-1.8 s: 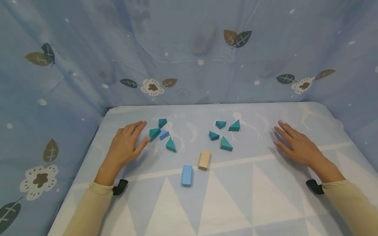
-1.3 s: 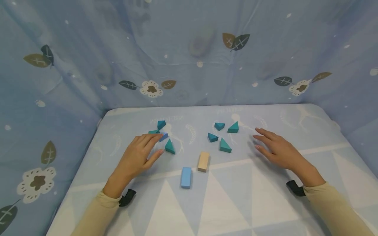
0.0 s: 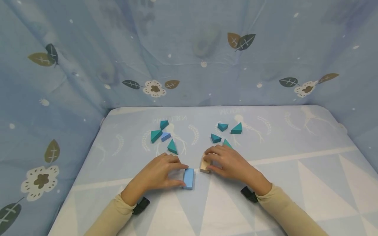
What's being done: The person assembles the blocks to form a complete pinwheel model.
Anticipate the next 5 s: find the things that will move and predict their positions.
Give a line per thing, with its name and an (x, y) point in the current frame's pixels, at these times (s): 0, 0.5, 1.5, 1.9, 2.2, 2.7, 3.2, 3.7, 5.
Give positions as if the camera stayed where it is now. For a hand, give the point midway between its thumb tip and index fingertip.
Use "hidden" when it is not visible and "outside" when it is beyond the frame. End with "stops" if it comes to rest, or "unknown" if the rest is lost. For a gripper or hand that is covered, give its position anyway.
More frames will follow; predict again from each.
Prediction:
light blue rectangular block: (188, 178) (189, 178) (190, 175) (190, 174) (190, 174) (191, 173) (192, 172) (195, 172) (198, 170)
natural wood rectangular block: (206, 163) (206, 163) (205, 162) (205, 161) (205, 161) (204, 160) (203, 156) (200, 153) (197, 152)
left hand: (185, 178) (187, 182) (188, 178) (189, 177) (187, 183) (188, 183) (190, 182) (192, 182) (195, 179)

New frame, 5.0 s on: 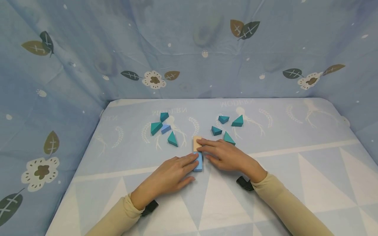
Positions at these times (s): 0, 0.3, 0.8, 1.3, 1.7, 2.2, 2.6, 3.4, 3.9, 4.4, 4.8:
small teal triangular block: (216, 130) (216, 130) (216, 130) (216, 130) (216, 130) (216, 130) (216, 130) (215, 131) (210, 132) (204, 132) (201, 132)
right hand: (200, 154) (200, 154) (200, 154) (200, 155) (200, 154) (203, 148) (216, 132) (215, 134) (210, 135) (205, 136) (203, 138)

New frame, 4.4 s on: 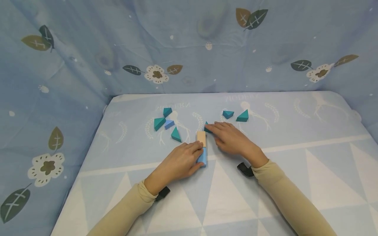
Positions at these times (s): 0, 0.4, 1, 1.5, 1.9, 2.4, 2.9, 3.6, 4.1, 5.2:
small teal triangular block: (208, 127) (205, 127) (201, 128) stops
large teal triangular block: (233, 133) (233, 133) (233, 133) (233, 133) (233, 133) (233, 133) (233, 133) (231, 133) (222, 129) (212, 124)
right hand: (209, 132) (207, 133) (203, 136) (203, 136) (202, 136) (201, 137) (204, 137) (228, 140) (221, 136) (213, 131)

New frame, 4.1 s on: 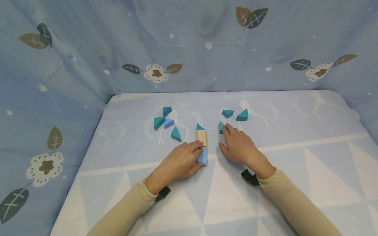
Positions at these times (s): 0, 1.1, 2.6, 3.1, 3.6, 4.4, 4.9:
large teal triangular block: (222, 128) (212, 123) (205, 125) stops
right hand: (221, 135) (213, 130) (205, 132) (202, 134) (202, 135) (217, 123) (225, 118)

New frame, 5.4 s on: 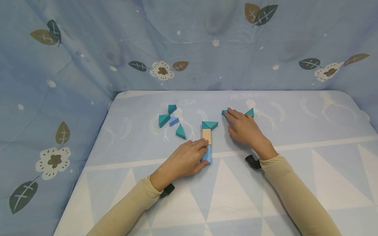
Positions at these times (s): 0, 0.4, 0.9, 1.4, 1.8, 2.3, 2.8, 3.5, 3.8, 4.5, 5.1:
small teal triangular block: (226, 113) (223, 114) (217, 113) (211, 115) (209, 118) (208, 119) stops
right hand: (226, 119) (223, 120) (218, 119) (212, 120) (210, 121) (209, 123) (207, 124) stops

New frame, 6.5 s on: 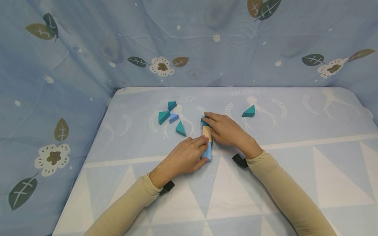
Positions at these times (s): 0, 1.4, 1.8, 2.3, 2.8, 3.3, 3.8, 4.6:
large teal triangular block: (250, 112) (250, 112) (250, 112) (248, 111) (248, 111) (245, 110) (245, 111) (237, 111)
right hand: (205, 123) (234, 111) (239, 111) (242, 113) (241, 114) (239, 114) (237, 113) (230, 115)

